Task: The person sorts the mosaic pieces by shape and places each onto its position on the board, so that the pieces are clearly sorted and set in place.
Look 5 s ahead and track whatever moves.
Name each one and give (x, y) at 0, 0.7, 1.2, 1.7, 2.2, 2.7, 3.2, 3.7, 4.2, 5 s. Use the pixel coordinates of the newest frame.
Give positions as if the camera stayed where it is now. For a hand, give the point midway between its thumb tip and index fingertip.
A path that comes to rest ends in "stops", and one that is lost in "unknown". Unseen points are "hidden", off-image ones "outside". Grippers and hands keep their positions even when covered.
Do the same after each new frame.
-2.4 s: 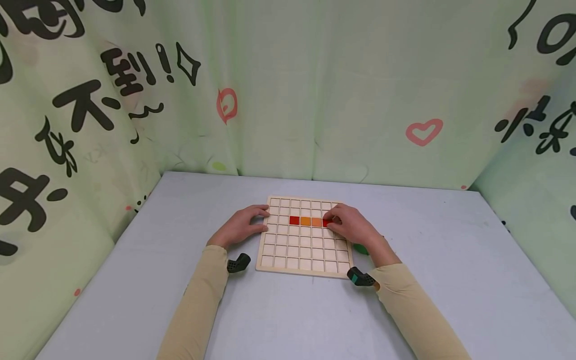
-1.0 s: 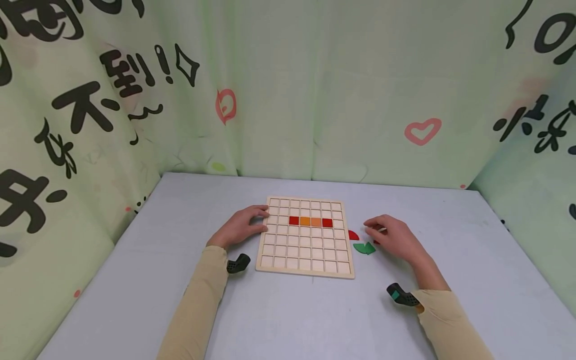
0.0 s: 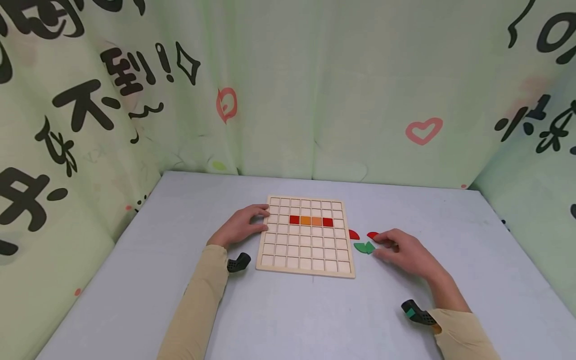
green quarter-circle tile: (370, 248) (372, 249) (374, 252) (372, 255) (370, 257) (368, 247) (338, 226) (304, 224) (293, 228) (294, 228)
right hand: (380, 245) (376, 248) (379, 246) (377, 255) (375, 256) (373, 248) (343, 229) (311, 225) (301, 231) (301, 228)

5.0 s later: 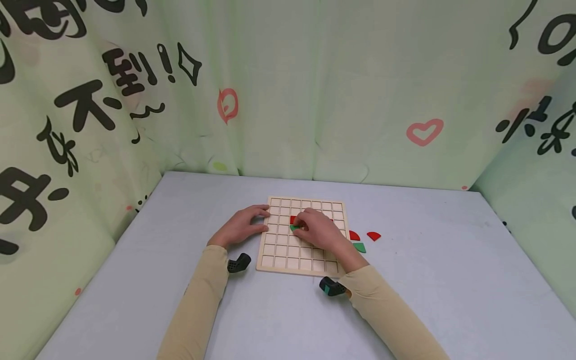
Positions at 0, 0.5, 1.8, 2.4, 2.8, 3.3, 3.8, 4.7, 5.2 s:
right hand: (302, 229) (302, 228) (337, 224) (371, 243) (366, 241) (373, 247) stops

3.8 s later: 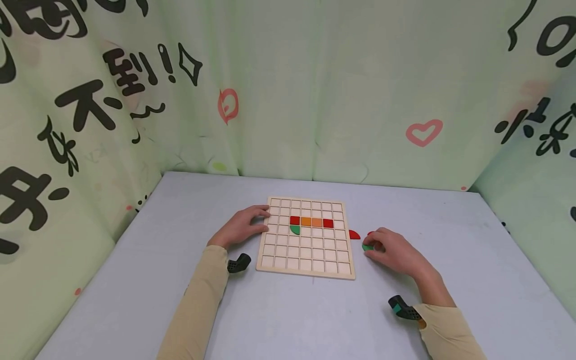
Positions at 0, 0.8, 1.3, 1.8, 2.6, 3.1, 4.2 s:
green quarter-circle tile: (368, 247) (366, 246) (366, 245) (361, 242) (333, 231) (319, 231) (306, 230)
right hand: (370, 249) (370, 247) (370, 247) (365, 242) (337, 233) (324, 233) (312, 232)

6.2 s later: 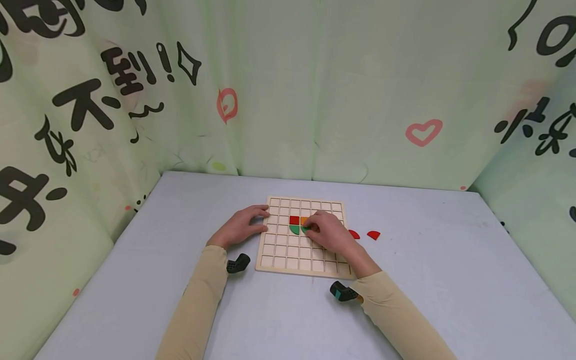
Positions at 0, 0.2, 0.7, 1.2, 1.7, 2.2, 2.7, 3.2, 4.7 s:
right hand: (312, 230) (312, 229) (313, 229) (342, 226) (383, 233) (382, 234) (379, 234) stops

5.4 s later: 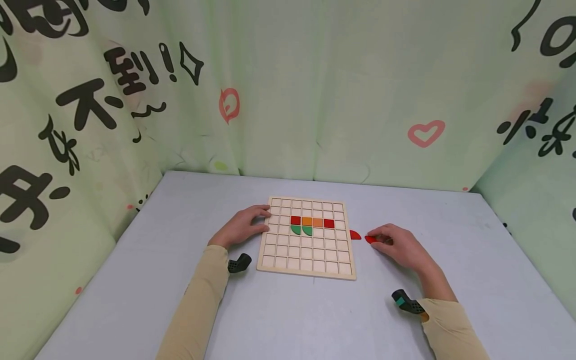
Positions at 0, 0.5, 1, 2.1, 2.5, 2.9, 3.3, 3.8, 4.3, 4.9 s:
red quarter-circle tile: (370, 239) (351, 231) (326, 232) (318, 230) stops
right hand: (377, 239) (357, 233) (331, 234) (323, 232) (326, 230) (327, 231) (325, 232) (325, 232) (326, 232) (342, 227)

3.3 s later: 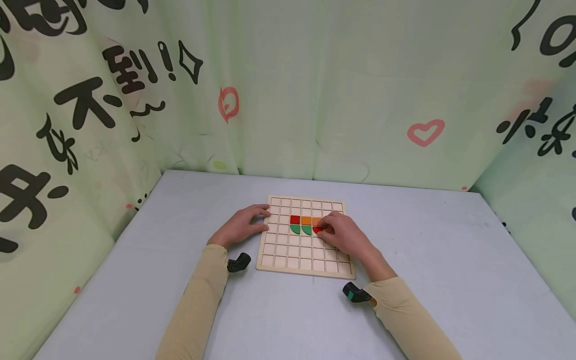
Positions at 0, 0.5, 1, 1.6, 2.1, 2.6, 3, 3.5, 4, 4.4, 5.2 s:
right hand: (324, 231) (325, 231) (325, 231) (341, 226) (375, 232) (367, 234) (360, 235) (361, 239) (362, 239) (369, 235) (368, 236)

